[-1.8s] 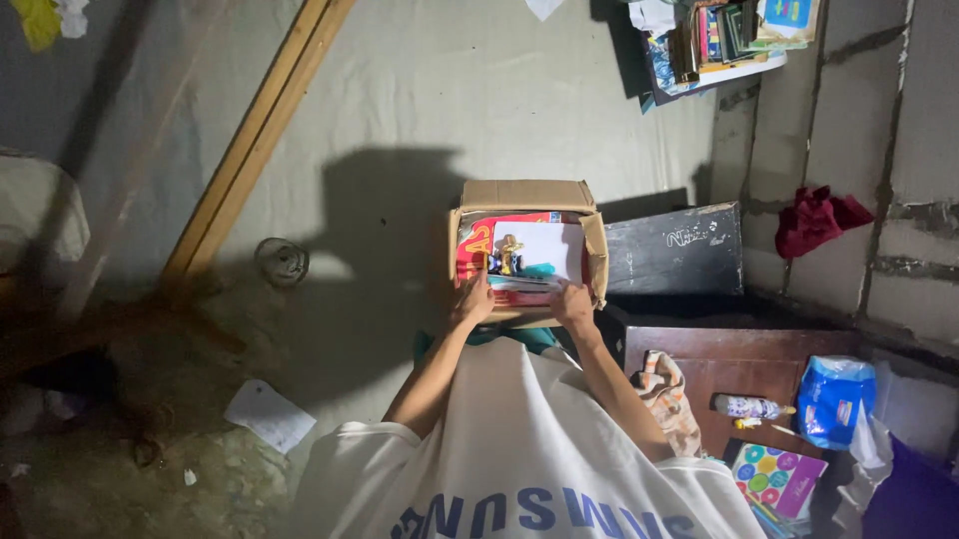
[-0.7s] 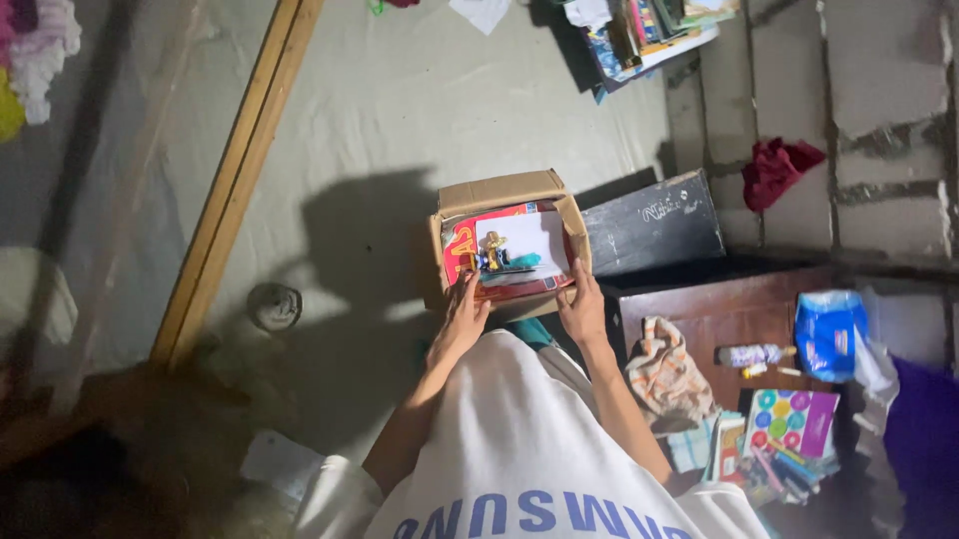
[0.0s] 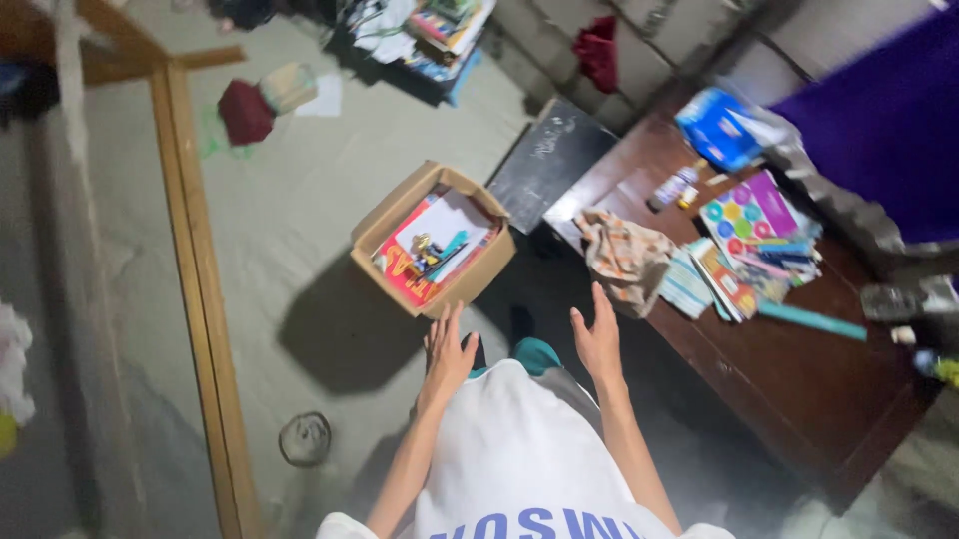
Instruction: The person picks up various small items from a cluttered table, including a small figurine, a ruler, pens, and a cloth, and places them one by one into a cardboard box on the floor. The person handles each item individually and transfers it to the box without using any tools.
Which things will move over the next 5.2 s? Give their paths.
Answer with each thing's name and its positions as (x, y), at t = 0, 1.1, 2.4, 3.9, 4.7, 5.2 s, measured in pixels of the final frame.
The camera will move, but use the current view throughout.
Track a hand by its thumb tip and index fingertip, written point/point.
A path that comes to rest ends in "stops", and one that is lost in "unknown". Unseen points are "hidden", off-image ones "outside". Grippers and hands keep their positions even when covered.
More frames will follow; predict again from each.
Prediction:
yellow pencil: hidden hidden hidden (857, 254) (921, 293) (888, 329)
left hand: (476, 335)/(458, 301) (681, 326)/(656, 283) (749, 199)/(740, 166) (823, 266)/(832, 254) (900, 282)/(905, 278) (888, 324)/(890, 317)
right hand: (575, 311)/(598, 284) (784, 340)/(807, 324) (825, 227)/(840, 218) (898, 297)/(910, 291) (948, 309)/(950, 294) (905, 335)/(895, 330)

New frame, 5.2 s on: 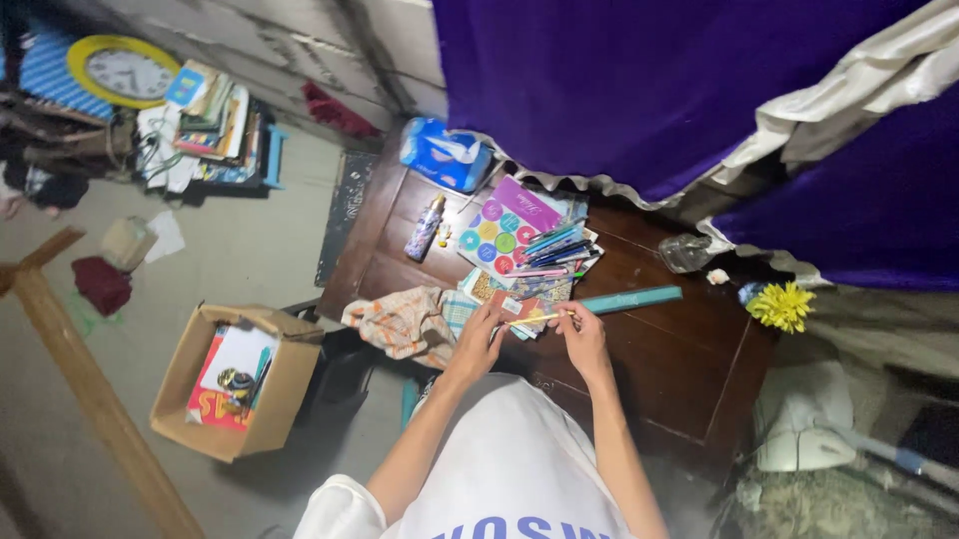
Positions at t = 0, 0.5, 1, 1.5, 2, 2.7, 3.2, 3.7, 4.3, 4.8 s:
yellow pencil: (530, 319) (463, 361) (342, 422) (258, 457) (172, 434) (226, 397) (254, 389) (245, 388) (257, 386) (257, 386)
left hand: (506, 327)/(507, 318) (428, 380)/(432, 373) (294, 455)/(298, 450) (202, 514)/(202, 509) (123, 493)/(121, 489) (186, 430)/(190, 431) (209, 427)/(210, 428) (195, 427)/(197, 429) (182, 435)/(172, 429) (131, 437)/(122, 422)
right hand: (559, 312)/(553, 308) (484, 356)/(481, 347) (345, 419)/(345, 412) (246, 446)/(250, 441) (148, 421)/(151, 421) (181, 393)/(186, 391) (226, 380)/(228, 374) (215, 383)/(215, 377) (208, 387)/(198, 366) (214, 381)/(216, 349)

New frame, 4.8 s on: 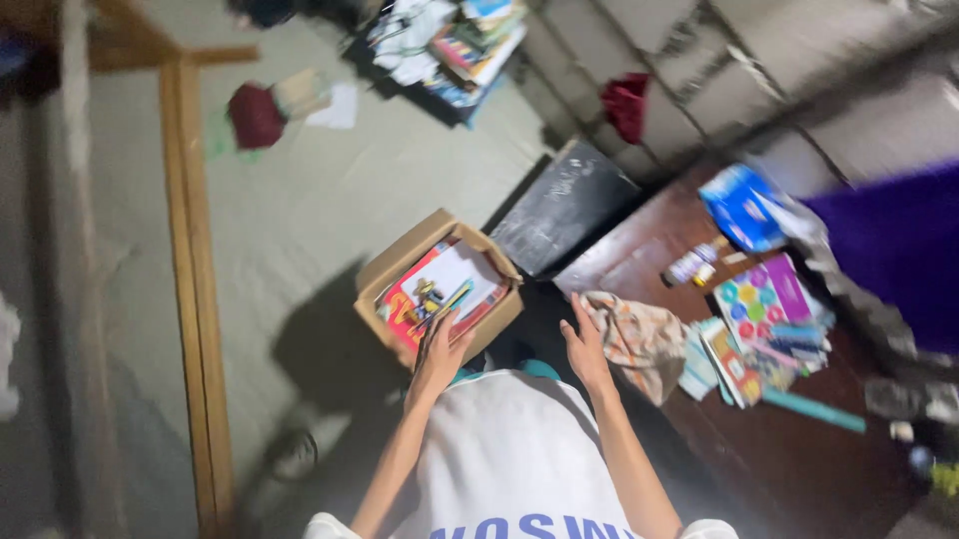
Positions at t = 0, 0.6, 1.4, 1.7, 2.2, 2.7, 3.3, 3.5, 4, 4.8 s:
white pencil: (747, 264) (747, 264) (747, 264) (747, 264) (747, 264) (747, 264) (747, 273) (744, 275) (766, 318) (752, 398)
left hand: (470, 331)/(456, 309) (667, 404)/(657, 366) (791, 513)/(819, 488) (878, 496)/(895, 469) (875, 417)/(874, 387) (852, 338)/(848, 316) (800, 279)/(800, 272) (793, 276)/(791, 273) (840, 333)/(834, 328) (858, 419)/(861, 410)
right hand: (563, 324)/(574, 295) (757, 450)/(753, 426) (862, 521)/(832, 484) (870, 522)/(844, 489) (916, 475)/(888, 450) (905, 367)/(872, 349) (896, 323)/(858, 312) (931, 350)/(888, 335) (929, 369)/(898, 350) (889, 427)/(878, 422)

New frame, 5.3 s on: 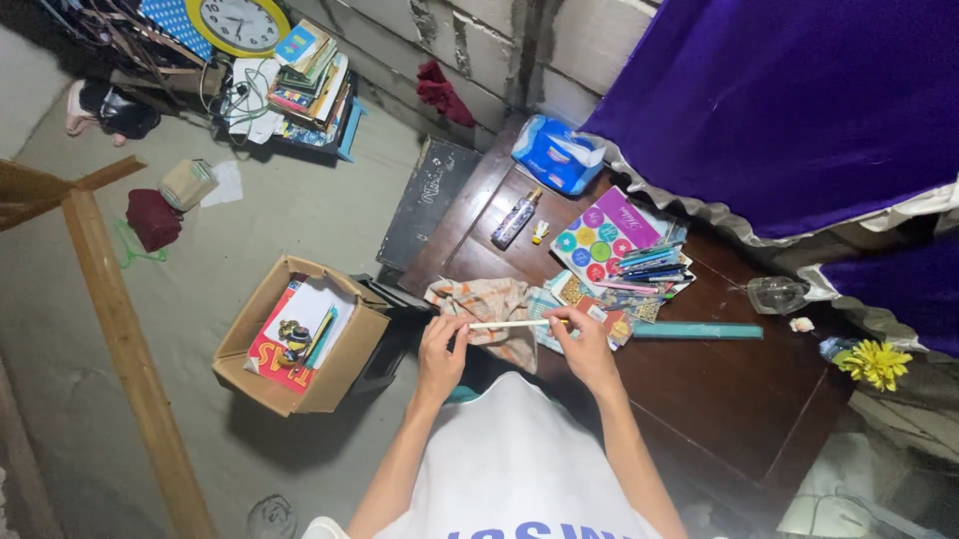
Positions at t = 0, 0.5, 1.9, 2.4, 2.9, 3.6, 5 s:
white pencil: (509, 323) (494, 323) (492, 334) (458, 382) (361, 433) (292, 381) (341, 341)
left hand: (466, 329)/(472, 321) (451, 320)/(455, 313) (447, 338)/(441, 342) (419, 406)/(415, 414) (325, 471)/(325, 471) (263, 421)/(262, 418) (285, 389)/(259, 381)
right hand: (551, 320)/(546, 315) (534, 328)/(529, 320) (536, 328)/(534, 337) (493, 362)/(495, 361) (385, 401)/(380, 400) (318, 344)/(315, 342) (340, 321)/(333, 300)

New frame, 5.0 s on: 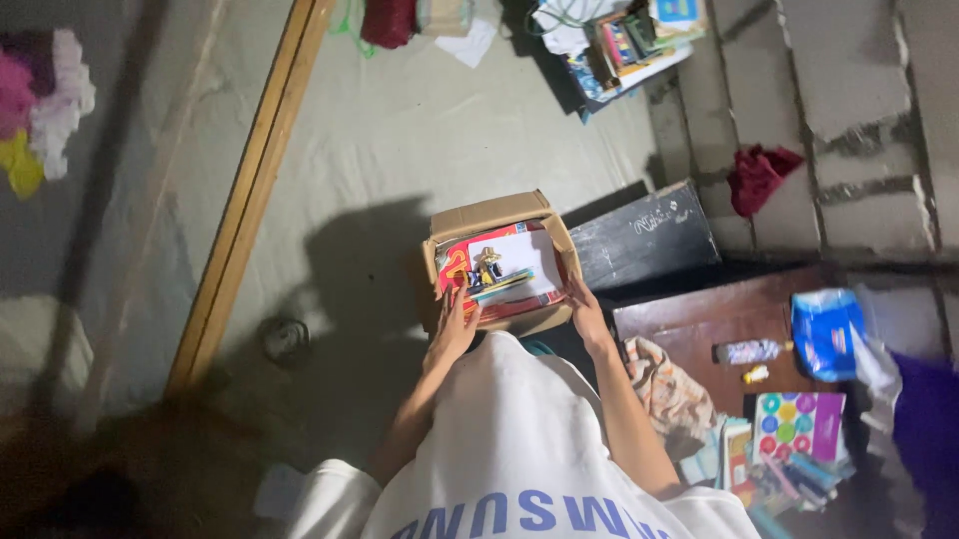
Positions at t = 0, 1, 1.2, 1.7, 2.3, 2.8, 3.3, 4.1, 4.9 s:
blue plaid folded cloth: (695, 448) (695, 448) (695, 448) (695, 448) (695, 448) (695, 448) (702, 487) (677, 526) (669, 523)
left hand: (479, 309)/(461, 280) (548, 419)/(558, 380) (578, 451)/(591, 413) (645, 480)/(666, 458) (666, 384)/(694, 373) (686, 375)/(684, 367) (709, 462)/(745, 447) (688, 532)/(697, 503) (678, 517)/(672, 508)
right hand: (568, 298)/(570, 272) (610, 468)/(637, 447) (636, 511)/(660, 494) (684, 523)/(701, 510) (694, 433)/(712, 428) (715, 458)/(731, 455) (694, 510)/(719, 504) outside outside

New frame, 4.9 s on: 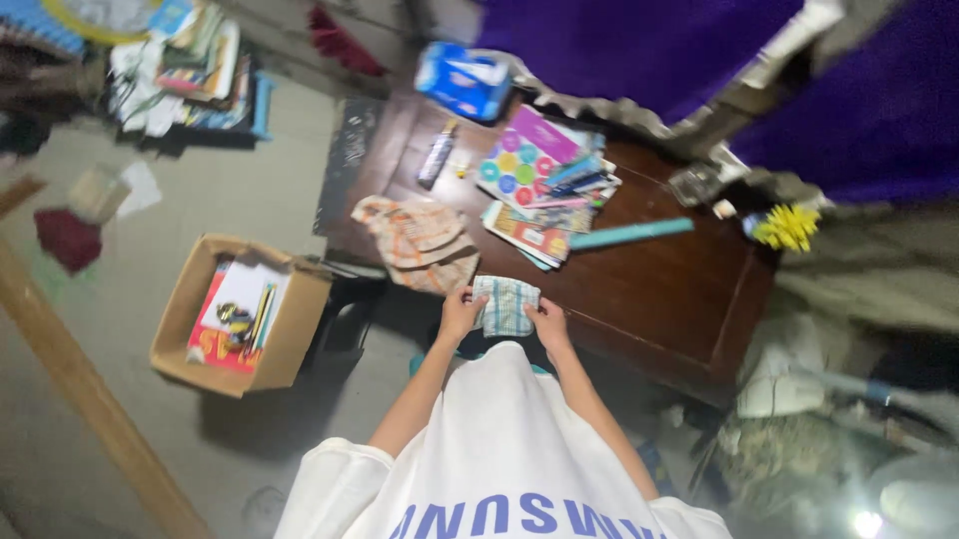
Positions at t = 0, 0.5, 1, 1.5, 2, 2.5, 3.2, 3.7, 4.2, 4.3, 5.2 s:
blue plaid folded cloth: (505, 305) (385, 315) (294, 340) (221, 313) (216, 294) (193, 272) stops
left hand: (487, 297)/(482, 296) (347, 320)/(343, 327) (270, 361)/(266, 362) (197, 334)/(197, 337) (189, 314)/(177, 316) (117, 329)/(89, 324) (175, 353)/(143, 333) (218, 391)/(190, 356) (352, 373)/(333, 336) (384, 369)/(361, 329) (470, 221)/(458, 196)
right hand: (524, 305)/(523, 301) (383, 305)/(383, 300) (277, 331)/(277, 327) (197, 304)/(197, 300) (210, 275)/(208, 266) (199, 257)/(199, 244) (246, 277)/(249, 249) (316, 332)/(332, 301) (453, 339)/(465, 311) (483, 337)/(495, 310) (551, 240)/(572, 229)

